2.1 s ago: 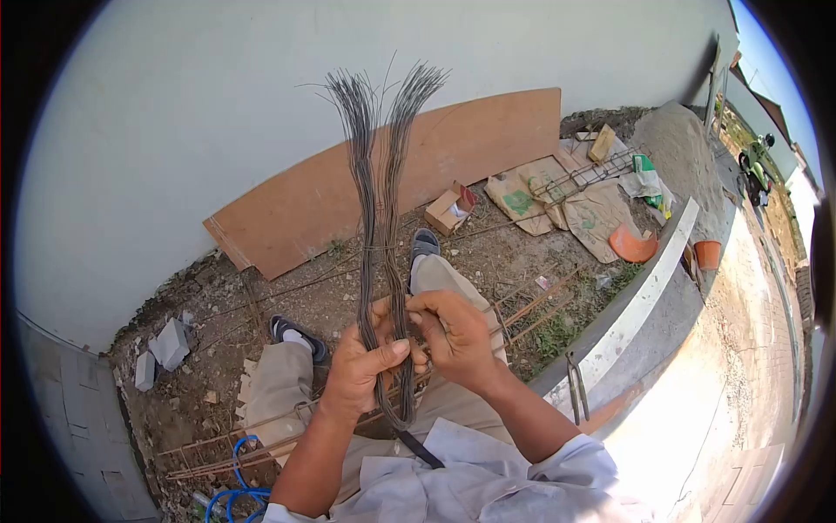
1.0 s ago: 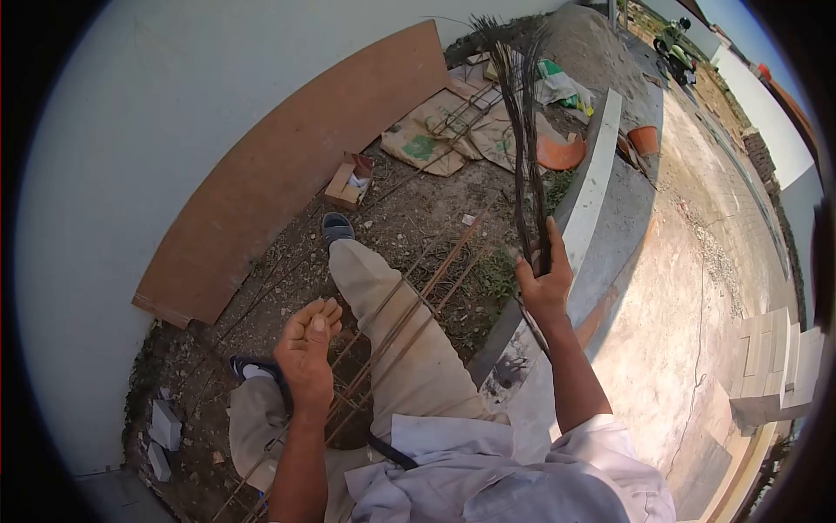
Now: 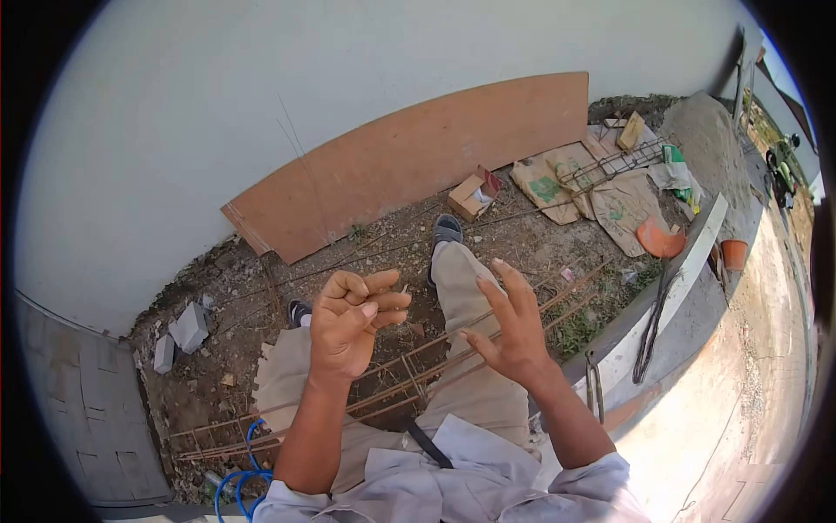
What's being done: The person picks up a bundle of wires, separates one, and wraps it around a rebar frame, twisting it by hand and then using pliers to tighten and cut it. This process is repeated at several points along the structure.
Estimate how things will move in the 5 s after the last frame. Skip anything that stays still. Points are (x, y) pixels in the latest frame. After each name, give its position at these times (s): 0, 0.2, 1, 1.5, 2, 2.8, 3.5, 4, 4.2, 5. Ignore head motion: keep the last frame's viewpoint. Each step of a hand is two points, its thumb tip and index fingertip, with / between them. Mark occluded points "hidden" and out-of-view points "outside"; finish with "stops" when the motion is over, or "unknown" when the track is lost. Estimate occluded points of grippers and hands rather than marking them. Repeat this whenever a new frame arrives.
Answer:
thin doubled tie wire strand: (337, 261) (298, 275) hidden hidden hidden (418, 356) (386, 338) (378, 338) (372, 342) (362, 346)
left hand: (370, 305)/(364, 289) (332, 326)/(322, 309) (304, 302)/(302, 294) (327, 300)/(344, 297) (330, 307)/(348, 304) (375, 324)/(394, 323) (342, 315)/(362, 315) (359, 317)/(369, 307) (330, 298)/(345, 284) (306, 294)/(325, 290)
right hand: (470, 330)/(482, 279) (369, 333)/(352, 299) (483, 416)/(479, 411) (539, 436)/(537, 437) (549, 429)/(546, 431) (468, 375)/(464, 366) (495, 374)/(500, 371) (446, 412)/(463, 414) (463, 405)/(481, 408) (520, 376)/(534, 386)

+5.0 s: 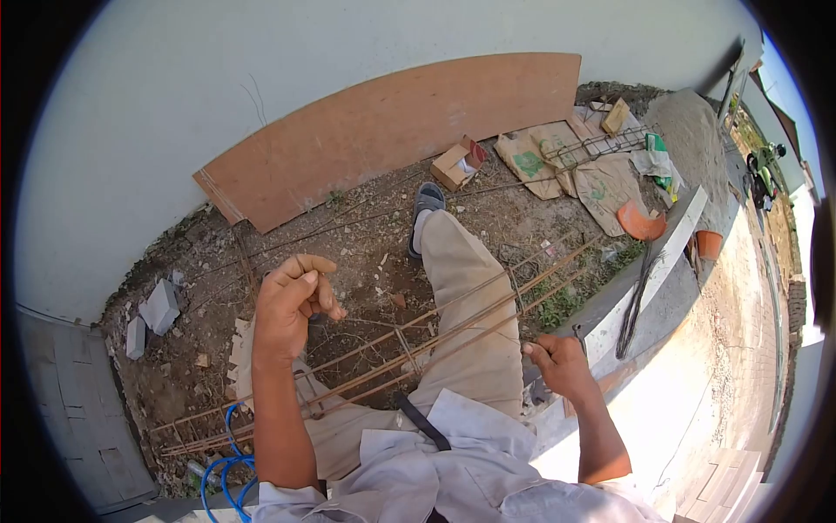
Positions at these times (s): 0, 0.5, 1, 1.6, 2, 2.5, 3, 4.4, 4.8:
thin doubled tie wire strand: (366, 320) (363, 300) (364, 299) (359, 303) (370, 309) (372, 308) (362, 324) (338, 215) (391, 316)
left hand: (304, 263)/(326, 258) (283, 251)/(298, 243) (272, 253)/(283, 241) (255, 257)/(265, 241) (255, 262)/(262, 250) (254, 270)/(266, 261) (263, 282)/(272, 272) (299, 223)/(319, 198) (361, 310)/(366, 296)
right hand: (524, 349)/(537, 359) (516, 372)/(528, 384) (514, 378)/(522, 393) (505, 383)/(503, 389) (528, 372)/(522, 379) (571, 342)/(559, 357) (554, 331)/(552, 336) (453, 308)/(474, 264) (457, 344)/(456, 334)

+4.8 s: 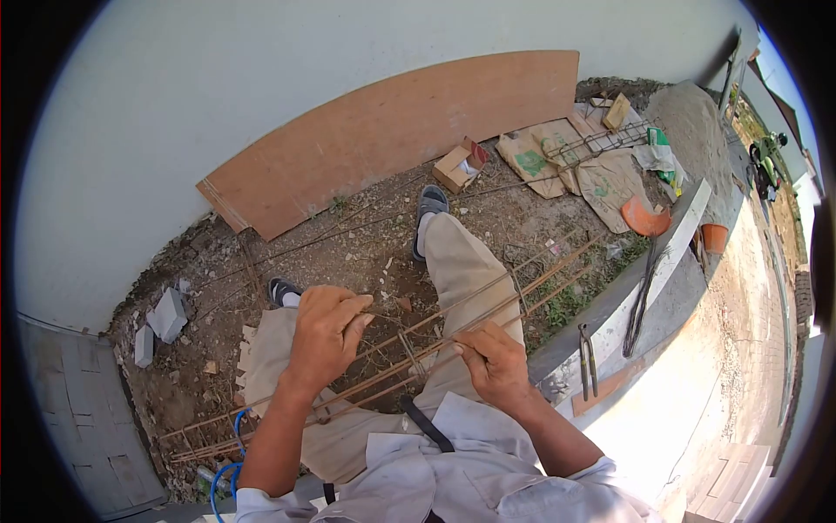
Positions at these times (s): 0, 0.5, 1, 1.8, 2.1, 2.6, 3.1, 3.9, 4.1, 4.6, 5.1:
thin doubled tie wire strand: (392, 322) (370, 348) (368, 342) (368, 341) (367, 342) (368, 344) (367, 342) (391, 353) (383, 348) (359, 341) (354, 340)
left hand: (363, 316)/(367, 302) (324, 337)/(323, 325) (302, 317)/(312, 312) (299, 318)/(310, 308) (305, 317)/(314, 308) (300, 316)/(310, 306) (302, 316)/(311, 306) (328, 315)/(345, 301) (309, 310)/(335, 300) (277, 310)/(291, 299) (271, 308)/(280, 295)
right hand: (459, 348)/(458, 338) (438, 360)/(433, 352) (474, 365)/(475, 356) (503, 359)/(509, 369) (497, 372)/(506, 371) (497, 385)/(504, 374) (497, 370)/(507, 363) (481, 369)/(485, 364) (492, 353)/(504, 354) (473, 372)/(496, 378) (480, 374)/(497, 377)

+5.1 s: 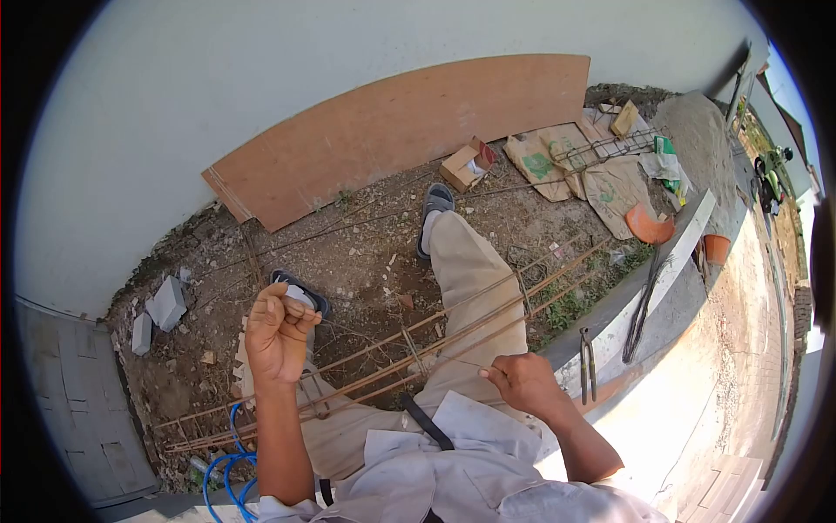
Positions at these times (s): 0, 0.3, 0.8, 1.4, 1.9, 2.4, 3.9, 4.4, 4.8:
thin doubled tie wire strand: (359, 335) (349, 323) (346, 312) (357, 315) (370, 316) (376, 302) hidden hidden hidden
long rusty rebar frame: (405, 354) (405, 354) (405, 354) (405, 354) (405, 354) (405, 354) (345, 383) (398, 362) (398, 357)
left hand: (277, 299)/(286, 286) (281, 295)/(287, 288) (280, 290)/(285, 279) (266, 284)/(272, 273) (300, 290)/(308, 278) (297, 288)/(303, 276) (304, 391)/(299, 396) (312, 391)/(305, 396) (305, 391)/(300, 397)
right hand: (484, 373)/(500, 377) (500, 375)/(511, 382) (518, 369)/(524, 381) (533, 366)/(541, 383) (598, 328)/(587, 350) (589, 313)/(584, 318) (639, 232)/(640, 225) (556, 302)/(558, 300) (551, 295)/(553, 296)

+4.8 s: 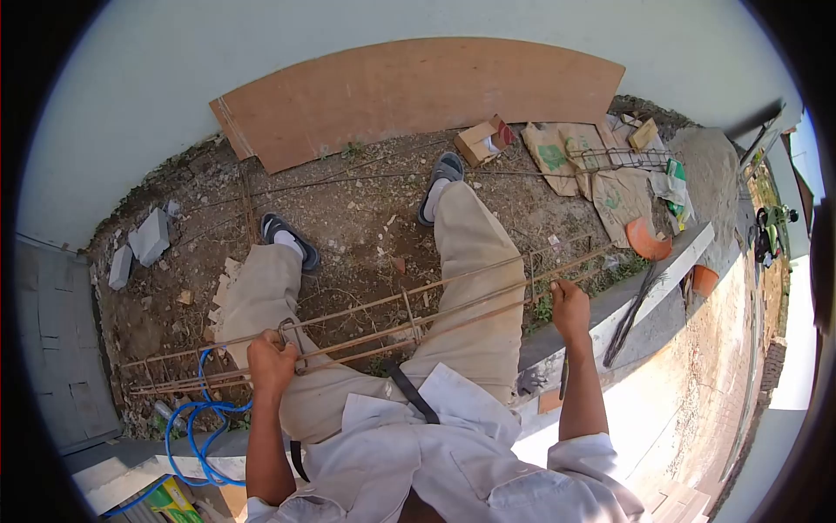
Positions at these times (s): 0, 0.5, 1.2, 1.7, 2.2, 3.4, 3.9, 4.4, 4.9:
thin doubled tie wire strand: hidden hidden hidden hidden hidden (478, 328) (460, 340) (462, 355) (443, 348)
long rusty rebar frame: (389, 320) (385, 323) (339, 323) (318, 343) (320, 346) (336, 339) (342, 334) stops
left hand: (287, 344)/(281, 350) (275, 343)/(269, 349) (209, 346)/(201, 356) (189, 372)/(187, 377) (204, 369)/(198, 367) (435, 333)/(429, 328) (434, 328)/(428, 334) (436, 326)/(430, 334) (437, 328)/(426, 318)
right hand: (554, 285)/(554, 286) (558, 283)/(561, 291) (534, 286)/(534, 281) (464, 328)/(463, 317) (464, 329)/(464, 321) (465, 323)/(470, 314) (456, 343)/(456, 334) (483, 374)/(475, 368) (450, 360)/(439, 361)

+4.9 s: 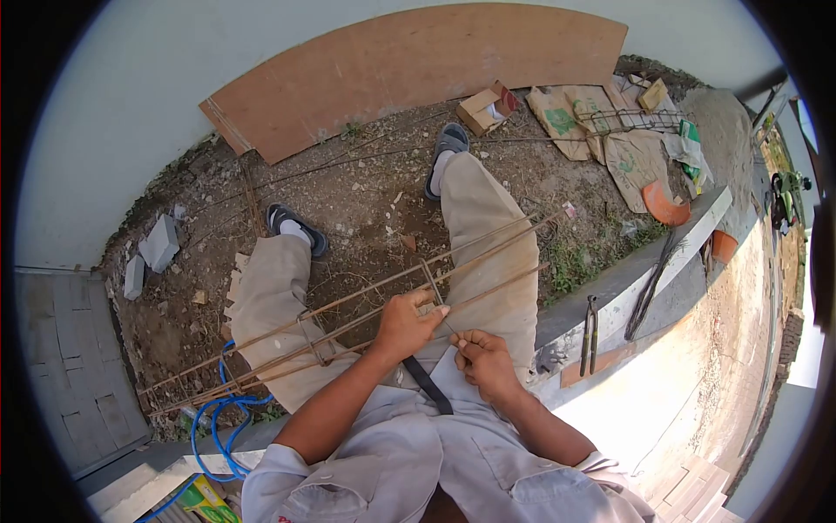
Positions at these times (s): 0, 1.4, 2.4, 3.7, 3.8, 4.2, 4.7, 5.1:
thin doubled tie wire strand: (453, 331) (447, 317) (445, 311) (439, 332) (439, 344) (470, 364) (446, 317) (444, 319)
long rusty rebar frame: (346, 320) (348, 325) (348, 323) (342, 317) (342, 310) (350, 298) (351, 311) (348, 310)
dark long-handled pliers: (590, 332) (590, 332) (590, 332) (590, 332) (590, 332) (590, 332) (589, 331) (539, 335)
left hand: (445, 310)/(434, 300) (447, 327)/(438, 324) (439, 322)/(441, 312) (440, 300)/(433, 302) (438, 288)/(430, 292) (432, 276)/(424, 285) (445, 291)/(442, 300) (444, 286)/(449, 294)
right hand: (461, 343)/(450, 344) (460, 307)/(466, 305) (450, 319)/(459, 342) (455, 374)/(447, 364) (465, 397)/(457, 386) (526, 409)/(520, 421) (578, 346)/(598, 332) (537, 357)/(540, 358)

